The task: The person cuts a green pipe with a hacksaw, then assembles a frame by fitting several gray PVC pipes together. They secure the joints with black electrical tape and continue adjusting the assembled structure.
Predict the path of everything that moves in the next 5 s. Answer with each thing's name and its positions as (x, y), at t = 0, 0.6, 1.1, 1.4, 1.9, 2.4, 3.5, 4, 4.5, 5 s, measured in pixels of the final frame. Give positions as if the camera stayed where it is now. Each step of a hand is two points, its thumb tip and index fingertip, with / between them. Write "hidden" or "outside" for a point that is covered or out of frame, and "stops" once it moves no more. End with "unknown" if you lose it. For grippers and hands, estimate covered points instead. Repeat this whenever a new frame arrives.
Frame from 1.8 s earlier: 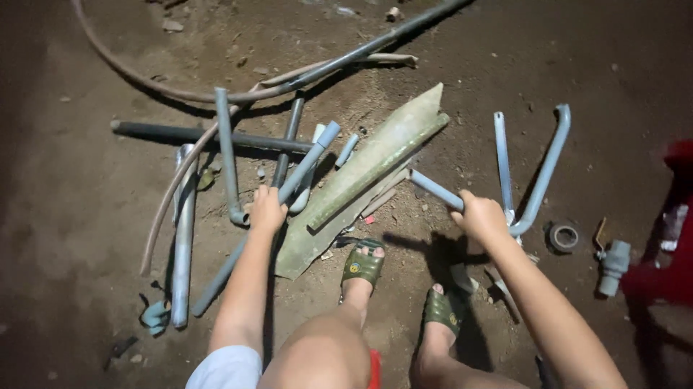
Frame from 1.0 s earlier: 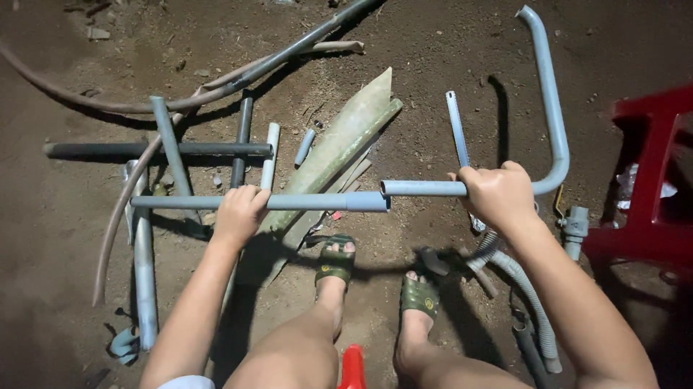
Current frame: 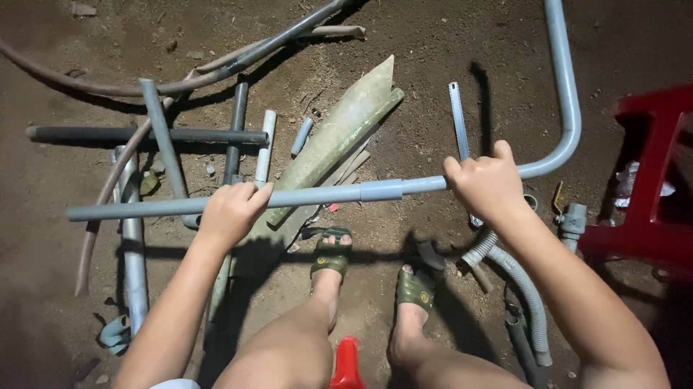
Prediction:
bent gray PVC pipe: (570, 143) (537, 157) (556, 151) (537, 151) (562, 152) (508, 160) (528, 190) (533, 188) (505, 200) (534, 192)
long gray PVC pipe with socket end: (236, 202) (256, 202) (252, 203) (275, 203) (200, 188) (12, 220) (160, 187) (175, 187) (205, 183) (143, 203)
left hand: (263, 195)/(272, 187) (284, 194)/(297, 187) (274, 196)/(283, 185) (293, 194)/(304, 184) (208, 172)/(218, 165) outside (101, 177)/(113, 181) (114, 176)/(126, 180) (143, 169)/(151, 178) (53, 222)/(71, 219)
right hand: (458, 172)/(456, 173) (450, 177)/(431, 162) (475, 168)/(464, 157) (452, 171)/(442, 163) (484, 159)/(481, 157) (461, 200)/(465, 190) (445, 210)/(437, 190) (436, 212)/(432, 190) (409, 219)/(403, 197) (442, 224)/(444, 189)

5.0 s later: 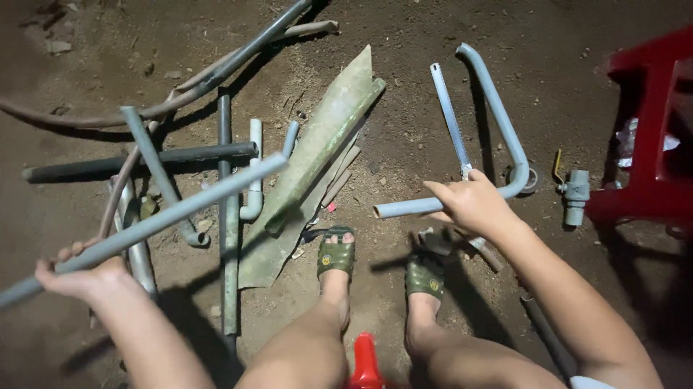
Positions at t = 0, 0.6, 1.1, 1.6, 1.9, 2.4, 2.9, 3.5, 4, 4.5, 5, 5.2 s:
bent gray PVC pipe: (521, 175) (503, 184) (548, 156) (564, 148) (527, 135) (535, 144) (528, 168) (536, 165) (540, 189) (533, 194) (524, 198) (515, 199)
long gray PVC pipe with socket end: (114, 244) (154, 235) (165, 226) (166, 221) (160, 219) (149, 206) stops
shorter gray PVC pipe with dark ends: (231, 259) (231, 259) (231, 259) (231, 259) (231, 259) (231, 259) (221, 243) (233, 205) (273, 209) (275, 209) (205, 206) (214, 208)
left hand: (44, 265)/(62, 260) (140, 236)/(158, 234) (159, 237)/(181, 239) (161, 237)/(184, 239) (164, 238)/(187, 238) (175, 236)/(184, 236) (245, 223)/(222, 219) (269, 197)/(256, 176) (293, 219)/(294, 193) (296, 217)/(292, 193) (136, 201)/(156, 194) (149, 201)/(171, 193)
right hand: (432, 218)/(430, 182) (443, 218)/(432, 195) (443, 191)/(442, 189) (450, 188)/(452, 194) (444, 198)/(447, 202) (437, 216)/(438, 224) (436, 219)/(440, 224) (435, 195)/(422, 189) (441, 211)/(428, 183) (443, 215)/(426, 187) (435, 218)/(419, 196) (427, 221)/(411, 200)

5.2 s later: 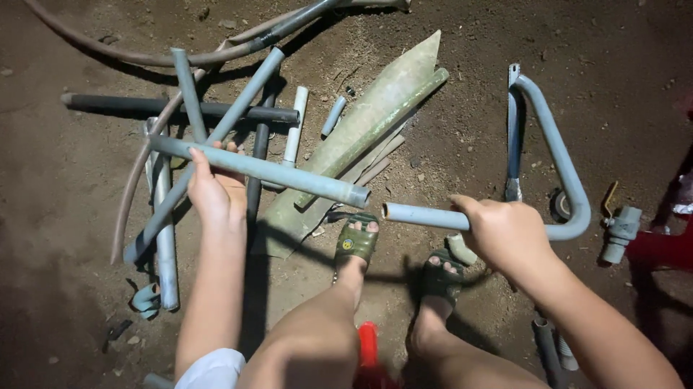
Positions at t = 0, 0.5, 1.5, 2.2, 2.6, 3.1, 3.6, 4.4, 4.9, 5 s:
bent gray PVC pipe: (579, 220) (575, 219) (583, 219) (568, 217) (547, 213) (523, 215) (521, 223) (501, 213) (509, 199) (511, 198)
shorter gray PVC pipe with dark ends: (258, 170) (278, 174) (331, 177) (341, 176) (319, 174) (369, 193) (362, 188) (351, 185) (360, 170) (361, 170)
left hand: (190, 149)/(213, 146) (210, 148)/(226, 150) (256, 162)/(270, 148) (272, 161)/(285, 152) (264, 162)/(278, 157) (309, 172)/(327, 168) (295, 165)/(317, 158) (289, 161)/(305, 156) (301, 151)/(320, 149) (301, 150)/(322, 147)
right hand: (471, 225)/(458, 199) (468, 225)/(454, 201) (456, 221)/(460, 176) (446, 234)/(450, 170) (522, 221)/(529, 197) (499, 210)/(512, 215) (492, 215)/(500, 221) (471, 194)/(490, 213) (483, 178)/(498, 198) (487, 176)/(502, 196)

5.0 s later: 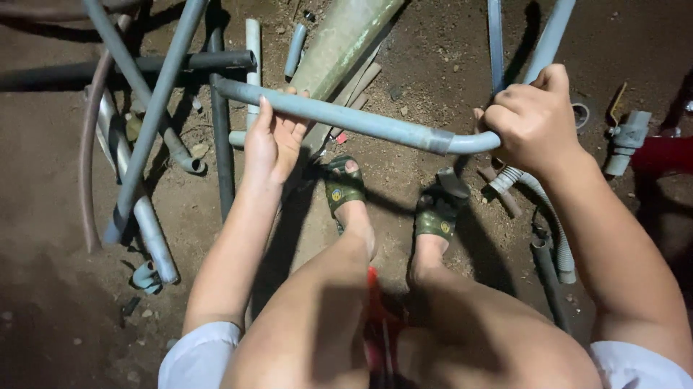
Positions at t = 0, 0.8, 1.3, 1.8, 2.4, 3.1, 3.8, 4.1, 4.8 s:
bent gray PVC pipe: (507, 125) (489, 136) (510, 150) (556, 162) (582, 162) (570, 162) (570, 156) (566, 143) (537, 189)
shorter gray PVC pipe with dark ends: (332, 113) (322, 114) (290, 114) (269, 107) (253, 113) (251, 118) (252, 115) (259, 122) (261, 123)
left hand: (260, 99)/(285, 92) (259, 92)/(273, 95) (221, 90)/(239, 94) (195, 88)/(220, 85) (186, 104)/(208, 98) (184, 111)/(207, 106) (188, 113)/(210, 107) (193, 113)/(220, 108) (189, 109)/(217, 102)
right hand: (478, 101)/(496, 124) (461, 109)/(484, 131) (482, 123)/(505, 147) (526, 131)/(549, 156) (555, 133)/(566, 155) (542, 136)/(558, 157) (537, 133)/(556, 148) (534, 126)/(550, 132) (521, 212)/(524, 154)

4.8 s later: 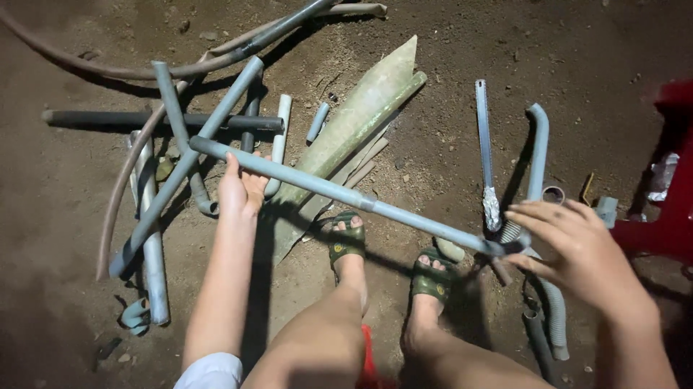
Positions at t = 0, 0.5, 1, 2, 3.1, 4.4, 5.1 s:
bent gray PVC pipe: (520, 244) (517, 243) (493, 237) (565, 226) (532, 222) (500, 210) (500, 210)
shorter gray PVC pipe with dark ends: (283, 173) (281, 167) (266, 138) (289, 136) (275, 115) (322, 117) (322, 117)
black electrical tape roll: (552, 196) (552, 196) (552, 196) (566, 196) (555, 200) (489, 192) (409, 198)
left hand: (226, 155)/(248, 152) (217, 143)/(236, 147) (323, 191)/(325, 161) (339, 190)/(332, 190) (343, 185)/(334, 180) (352, 191)/(350, 188) (392, 212)/(389, 194)
right hand: (508, 264)/(507, 213) (383, 225)/(383, 199) (385, 225)/(385, 204) (542, 201)/(552, 190) (534, 217)/(544, 208) (485, 210)/(487, 201) (425, 216)/(418, 189)

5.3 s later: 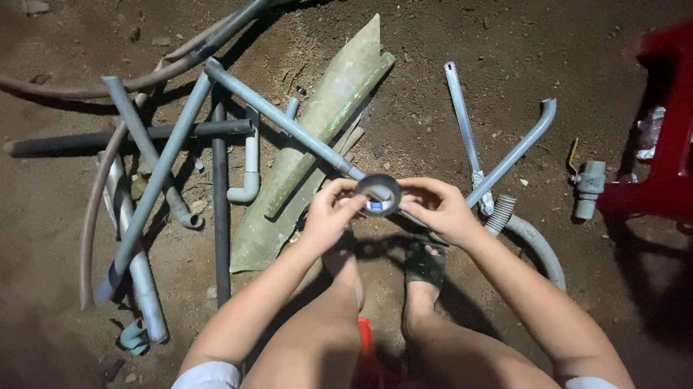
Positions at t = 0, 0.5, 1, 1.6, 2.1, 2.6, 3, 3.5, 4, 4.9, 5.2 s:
black electrical tape roll: (378, 194) (374, 192) (378, 205) (377, 212) (375, 214) (374, 214) (372, 218) (366, 226) (349, 216) (366, 217) (363, 242)
left hand: (363, 200)/(361, 186) (362, 191)/(369, 195) (367, 200)/(372, 195) (366, 209)/(371, 197) (360, 213)/(366, 202) (359, 212)/(366, 204) (358, 215)/(365, 209) (351, 223)/(360, 218) (341, 224)/(335, 204) (344, 221)/(350, 211) (362, 234)/(374, 218)
right hand: (403, 208)/(401, 182) (387, 213)/(389, 184) (398, 212)/(393, 198) (401, 209)/(394, 205) (405, 241)/(399, 205) (398, 204)/(398, 202) (394, 206)/(393, 204) (389, 210)/(389, 207) (394, 195)/(386, 208) (377, 221)/(375, 219) (375, 230)/(374, 224)

